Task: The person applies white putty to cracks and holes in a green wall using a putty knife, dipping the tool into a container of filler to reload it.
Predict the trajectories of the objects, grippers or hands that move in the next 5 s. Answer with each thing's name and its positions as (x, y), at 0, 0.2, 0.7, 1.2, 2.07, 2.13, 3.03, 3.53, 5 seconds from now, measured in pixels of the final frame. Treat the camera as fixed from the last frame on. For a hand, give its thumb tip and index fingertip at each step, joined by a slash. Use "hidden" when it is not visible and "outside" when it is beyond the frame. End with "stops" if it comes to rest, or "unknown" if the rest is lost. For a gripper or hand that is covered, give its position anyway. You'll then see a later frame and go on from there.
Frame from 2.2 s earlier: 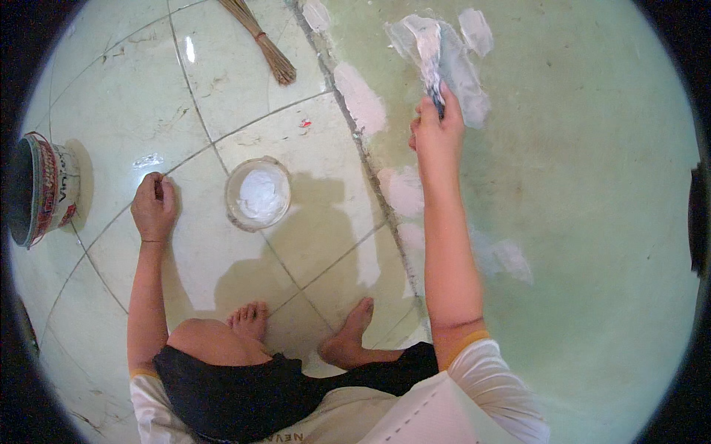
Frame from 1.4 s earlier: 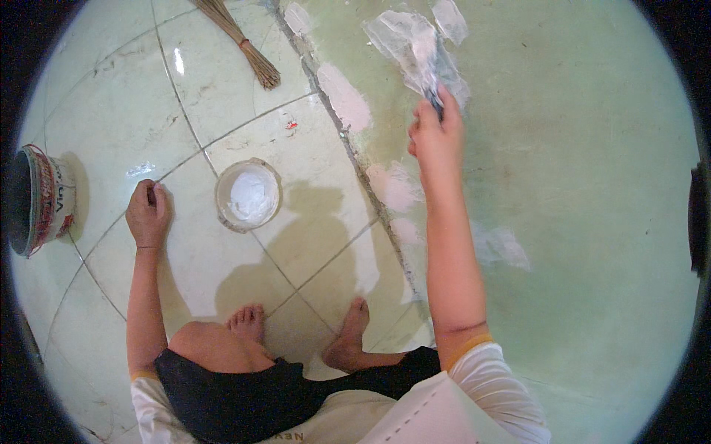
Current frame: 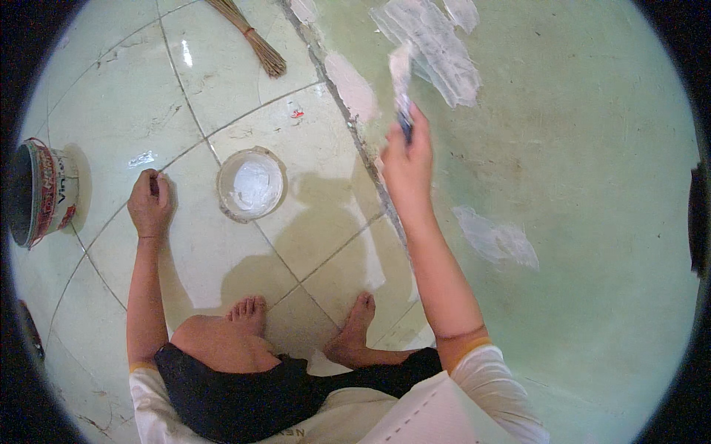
putty knife with dark handle: (402, 93) (382, 60) (444, 159) (433, 106) (406, 46) (415, 55) (470, 116) (453, 91) (377, 58)
right hand: (395, 129)/(409, 109) (374, 87)/(390, 73) (432, 198)/(443, 178) (426, 140)/(435, 125) (399, 69)/(410, 58) (413, 83)/(423, 72) (459, 150)/(468, 134) (445, 122)/(453, 109) (377, 85)/(386, 73)

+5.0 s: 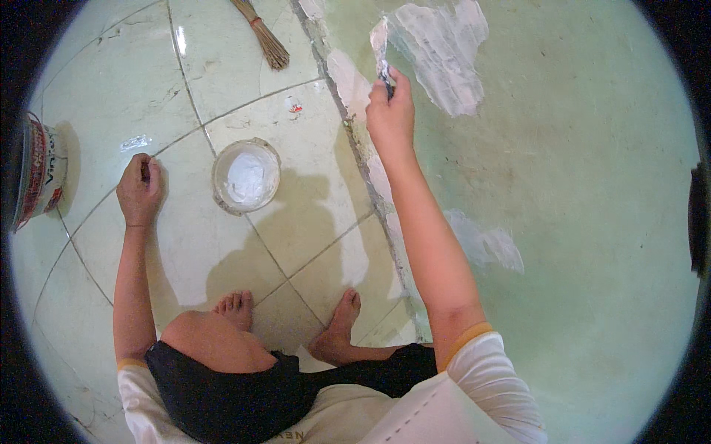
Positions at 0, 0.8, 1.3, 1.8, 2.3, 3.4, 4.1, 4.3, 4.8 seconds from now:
putty knife with dark handle: (382, 60) (375, 64) (429, 150) (395, 91) (391, 52) (434, 86) (494, 140) (488, 142) (380, 157)
right hand: (380, 87)/(389, 75) (372, 88)/(382, 79) (423, 181)/(430, 169) (391, 122)/(399, 109) (383, 73)/(389, 68) (430, 118)/(436, 106) (488, 174)/(491, 160) (487, 185)/(486, 167) (384, 188)/(384, 179)

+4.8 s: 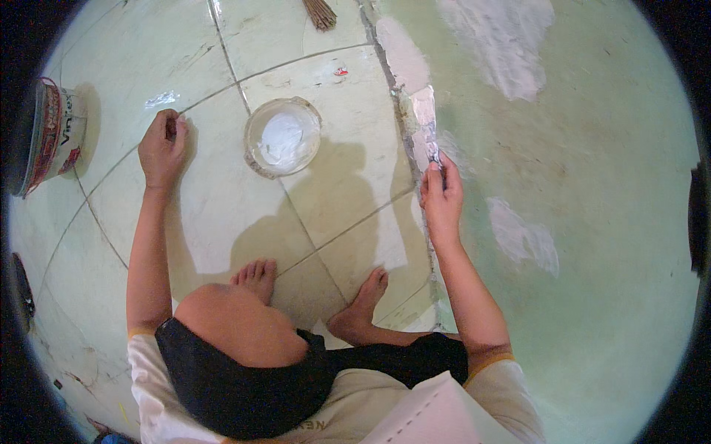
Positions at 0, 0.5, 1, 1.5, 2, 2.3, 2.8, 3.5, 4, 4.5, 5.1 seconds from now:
putty knife with dark handle: (429, 131) (385, 69) (403, 75) (410, 92) (429, 133) (379, 61) (393, 82) outside (370, 9) (409, 124) (427, 262)
left hand: (186, 116)/(179, 118) (180, 116)/(175, 119) (180, 117)/(175, 119) (180, 117)/(176, 120) (177, 120)/(172, 123) (181, 117)/(176, 119) (160, 102)/(151, 101) (149, 83)/(128, 73) (148, 84)/(126, 75) (141, 85)/(121, 76) (165, 30)/(151, 30)
right hand: (431, 165)/(431, 155) (383, 90)/(389, 84) (399, 95)/(405, 91) (407, 114)/(411, 109) (420, 158)/(421, 154) (380, 83)/(388, 79) (391, 106)/(397, 100) (351, 8)/(360, 7) (363, 26)/(372, 25) (409, 157)/(417, 146) (424, 281)/(429, 270)

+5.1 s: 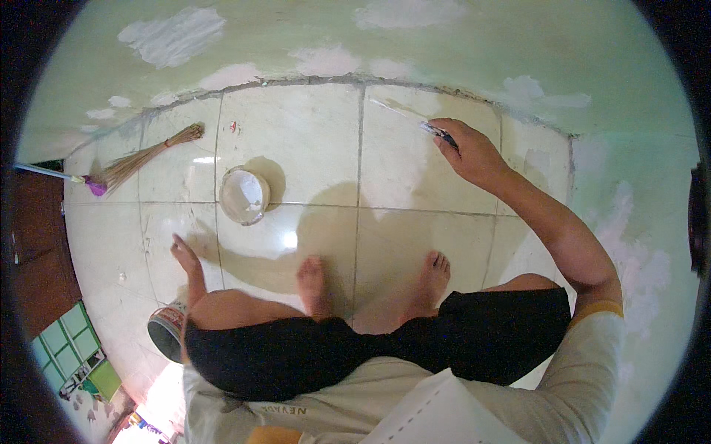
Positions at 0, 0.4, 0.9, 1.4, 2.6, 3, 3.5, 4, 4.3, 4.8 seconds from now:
putty knife with dark handle: (418, 122) (451, 136) (389, 83) (378, 70) (381, 57) (376, 54) (389, 70) (412, 73) (402, 64) (375, 47)
left hand: (172, 233)/(171, 239) (184, 202)/(193, 213) (221, 233)/(238, 240) (240, 237)/(255, 245) stops
right hand: (437, 139)/(433, 124) (472, 152)/(467, 137) (409, 87)/(408, 81) (386, 68)/(390, 62) (386, 57)/(395, 52) (383, 53)/(393, 48) (395, 68)/(402, 64) (421, 73)/(425, 66) (409, 66)/(413, 58) (386, 46)/(392, 39)

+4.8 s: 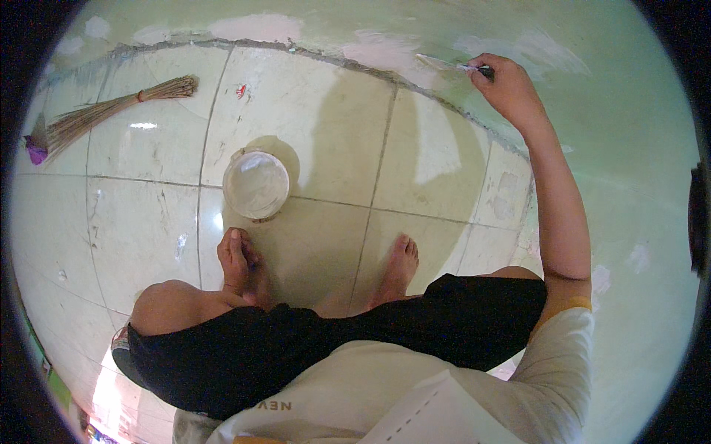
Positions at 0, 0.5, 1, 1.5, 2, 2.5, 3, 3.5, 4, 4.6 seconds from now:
putty knife with dark handle: (458, 67) (457, 71) (451, 87) (468, 85) (397, 85) (352, 101) (342, 102) (297, 63) (248, 46) (259, 107)
left hand: (235, 228)/(247, 243) (236, 229)/(248, 242) (239, 227)/(251, 240) (238, 229)/(251, 243) (210, 171)/(204, 165) (268, 125)/(256, 106) (167, 140)/(164, 142) (120, 211)/(109, 213) (188, 200)/(191, 198) (256, 199)/(251, 197)
right hand: (472, 74)/(473, 67) (471, 73)/(472, 70) (462, 92)/(465, 87) (485, 105)/(487, 96) (452, 130)/(439, 103) (412, 141)/(389, 113) (389, 125)/(375, 101) (313, 67)/(314, 57) (265, 56)/(270, 46) (283, 104)/(282, 95)

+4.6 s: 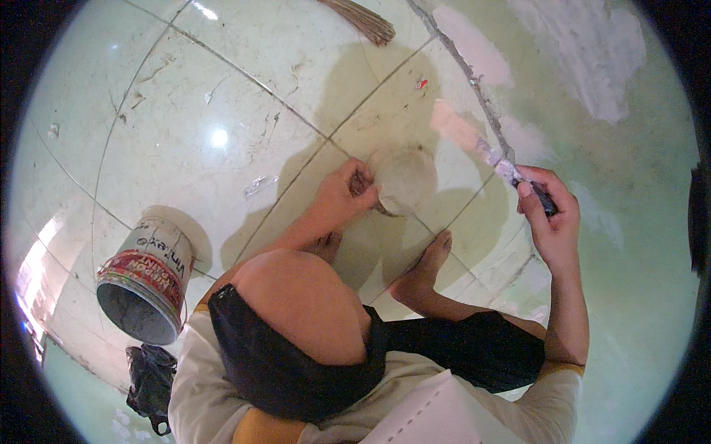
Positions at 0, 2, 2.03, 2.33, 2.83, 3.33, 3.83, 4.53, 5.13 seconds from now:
putty knife with dark handle: (491, 158) (361, 178) (361, 178) (360, 182) (362, 160) (473, 106) (454, 28) outside outside
small round tub of white putty: (403, 181) (336, 128) (336, 128) (338, 126) (322, 106) stops
left hand: (374, 187)/(365, 180) (320, 174)/(308, 165) (321, 174)/(308, 165) (324, 173)/(313, 163) (316, 157)/(311, 154) (353, 205)/(347, 202) (371, 229)/(366, 225) stops
right hand: (521, 187)/(517, 174) (391, 208)/(385, 192) (390, 207)/(384, 192) (387, 203)/(377, 191) (402, 182)/(383, 173) (482, 117)/(476, 123) (480, 36)/(477, 46) outside/(497, 12) outside/(484, 0)

